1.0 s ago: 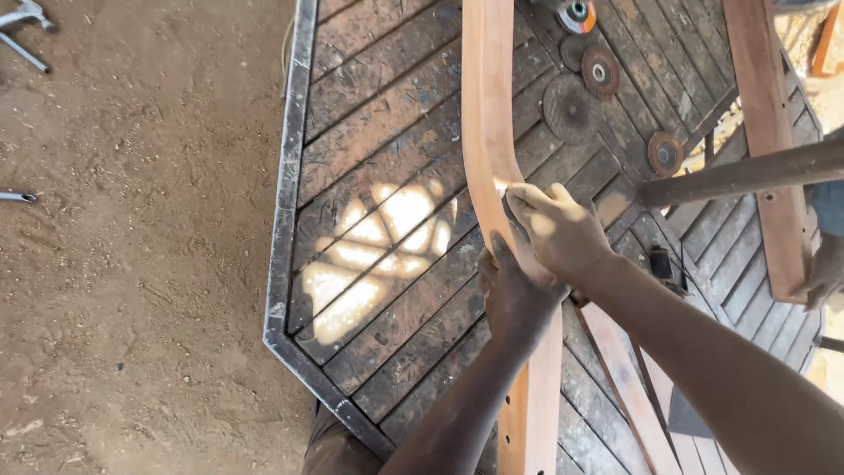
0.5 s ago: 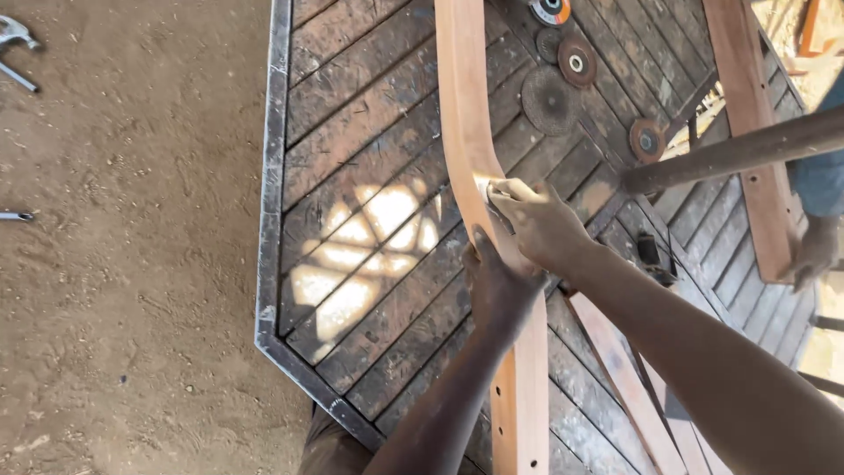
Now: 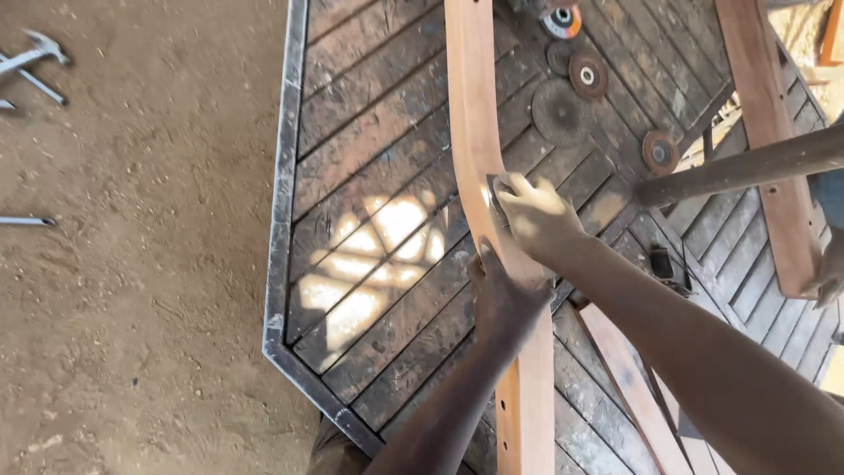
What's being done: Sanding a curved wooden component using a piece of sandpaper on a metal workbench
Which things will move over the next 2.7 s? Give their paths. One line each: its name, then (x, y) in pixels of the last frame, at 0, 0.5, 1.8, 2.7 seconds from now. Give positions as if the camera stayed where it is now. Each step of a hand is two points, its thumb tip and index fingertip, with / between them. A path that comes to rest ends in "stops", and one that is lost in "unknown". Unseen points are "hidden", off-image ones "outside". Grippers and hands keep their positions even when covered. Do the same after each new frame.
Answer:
piece of sandpaper: (498, 197) (499, 179) (506, 221) (493, 202)
curved wooden component: (480, 207) (498, 211) (492, 225) (495, 228)
right hand: (513, 216)/(505, 201) (512, 186)/(494, 157) (526, 241)/(517, 217) (497, 214)/(481, 207)

